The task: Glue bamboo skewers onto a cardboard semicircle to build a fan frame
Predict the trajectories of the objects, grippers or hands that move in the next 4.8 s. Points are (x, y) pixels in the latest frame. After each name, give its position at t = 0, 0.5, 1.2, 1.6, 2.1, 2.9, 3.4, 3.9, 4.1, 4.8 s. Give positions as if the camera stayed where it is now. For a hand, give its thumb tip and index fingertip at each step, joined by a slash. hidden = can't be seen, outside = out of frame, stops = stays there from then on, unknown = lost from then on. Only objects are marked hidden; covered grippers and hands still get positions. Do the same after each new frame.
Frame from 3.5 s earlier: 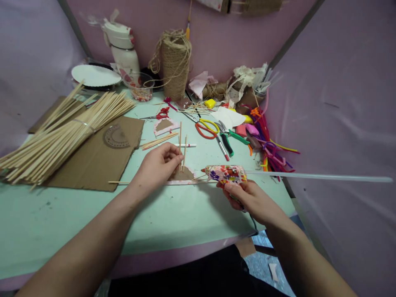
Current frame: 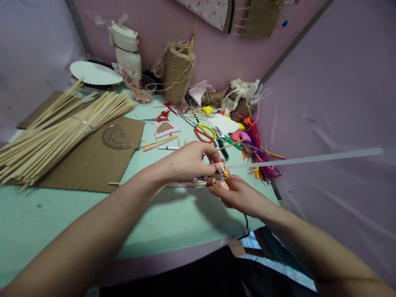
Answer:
floral patterned hot glue gun: (218, 176) (210, 172) (210, 172) (209, 170) (206, 170) (201, 171) (201, 171) (202, 171) stops
short bamboo skewer: (226, 146) (201, 124) (217, 141) (211, 132) (186, 146) (176, 154) stops
left hand: (216, 170)/(219, 168) (203, 146)/(208, 141) (208, 165)/(213, 164) (206, 160)/(211, 152) (174, 165)/(178, 163) (168, 170)/(173, 168) stops
right hand: (208, 187)/(220, 195) (207, 184)/(223, 196) (204, 183)/(215, 191) (204, 182)/(219, 191) (204, 183)/(223, 186) (198, 181)/(217, 191) (199, 181)/(218, 191) (200, 182)/(220, 191) (200, 180)/(219, 190) (200, 178)/(220, 189)

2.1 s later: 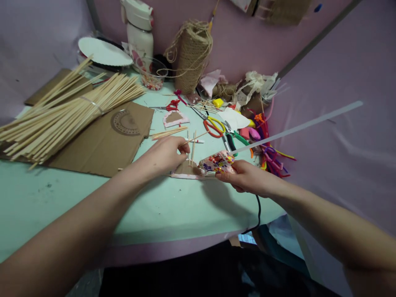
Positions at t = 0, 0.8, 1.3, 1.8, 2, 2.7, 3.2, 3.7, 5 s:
floral patterned hot glue gun: (217, 163) (210, 164) (210, 164) (211, 164) (211, 163) (211, 161) (212, 161) (211, 160) (254, 175)
short bamboo skewer: (197, 137) (186, 144) (185, 144) (186, 144) (186, 144) (186, 145) (186, 145) (186, 145) (213, 144)
left hand: (184, 155)/(187, 154) (177, 160)/(181, 159) (176, 161)/(181, 158) (176, 161)/(181, 158) (176, 161)/(181, 158) (175, 161)/(180, 157) (175, 161)/(181, 157) (175, 161)/(181, 158) (203, 156)/(200, 165)
right hand: (215, 176)/(233, 181) (208, 174)/(227, 185) (208, 174)/(228, 185) (209, 175)/(229, 186) (209, 173)/(229, 185) (209, 171)/(230, 183) (211, 169)/(230, 181) (210, 170)/(230, 180) (250, 170)/(250, 147)

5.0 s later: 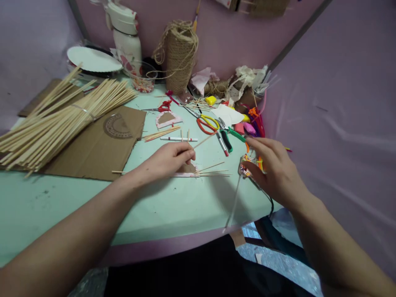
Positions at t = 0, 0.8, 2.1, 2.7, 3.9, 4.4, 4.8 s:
short bamboo skewer: (203, 141) (194, 154) (193, 151) (197, 144) (192, 144) (192, 146) (192, 147)
left hand: (194, 153)/(192, 162) (181, 163)/(176, 159) (179, 163)/(179, 160) (180, 153)/(186, 154) (176, 167)/(175, 163) (182, 173)/(178, 162) (182, 176)/(178, 164)
right hand: (242, 164)/(239, 142) (200, 144)/(197, 150) (198, 148)/(193, 151) (197, 154)/(193, 153) (195, 154)/(190, 154) (195, 168)/(194, 159) (197, 156)/(194, 151)

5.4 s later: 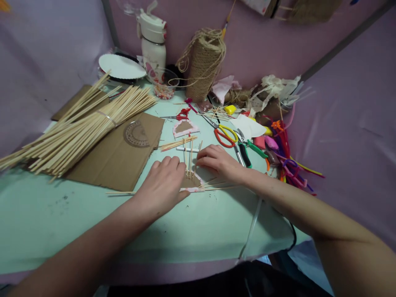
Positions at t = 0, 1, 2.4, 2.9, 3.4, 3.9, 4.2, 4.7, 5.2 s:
short bamboo skewer: (198, 157) (196, 165) (199, 157) (204, 153) (201, 158) stops
left hand: (187, 188)/(181, 177) (187, 189)/(181, 177) (188, 188)/(182, 177) (191, 185)/(186, 174) (189, 186)/(184, 176) (192, 188)/(186, 177) (194, 191)/(188, 174) (174, 138)/(168, 142) (178, 149)/(178, 147)
right hand: (201, 165)/(195, 167) (194, 167)/(194, 170) (203, 166)/(199, 166) (204, 172)/(201, 172) (226, 172)/(223, 170) (271, 192)/(263, 188) (287, 210)/(278, 203) (291, 212)/(284, 205) (278, 206)/(276, 198)

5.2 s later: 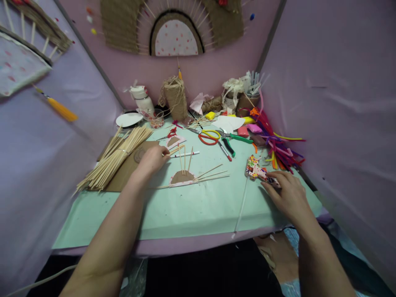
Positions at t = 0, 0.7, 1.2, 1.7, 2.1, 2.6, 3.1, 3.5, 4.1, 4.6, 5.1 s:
floral patterned hot glue gun: (257, 171) (257, 171) (257, 171) (257, 170) (253, 167) (240, 159) stops
short bamboo skewer: hidden hidden hidden (166, 141) (168, 140) (206, 200) stops
left hand: (167, 157)/(169, 156) (159, 155)/(161, 154) (161, 153)/(164, 155) (168, 143)/(166, 141) (172, 148)/(171, 147) (186, 190)/(192, 189) (184, 191)/(191, 184) (184, 191)/(190, 184) (184, 191)/(191, 185) stops
right hand: (264, 181)/(265, 175) (260, 177)/(262, 170) (261, 177)/(262, 171) (258, 179)/(261, 169) (247, 172)/(251, 161) (191, 160)/(195, 167) (187, 162)/(190, 166) stops

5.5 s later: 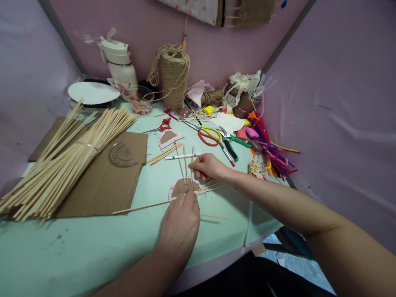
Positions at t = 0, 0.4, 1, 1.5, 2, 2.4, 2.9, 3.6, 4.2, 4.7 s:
right hand: (188, 165)/(197, 174) (188, 165)/(197, 175) (190, 168)/(197, 175) (189, 166)/(197, 174) (194, 170)/(191, 173) (190, 172)/(190, 176) (191, 172)/(191, 176) (191, 173)/(192, 176) (192, 172)/(194, 176) (204, 164)/(199, 164)

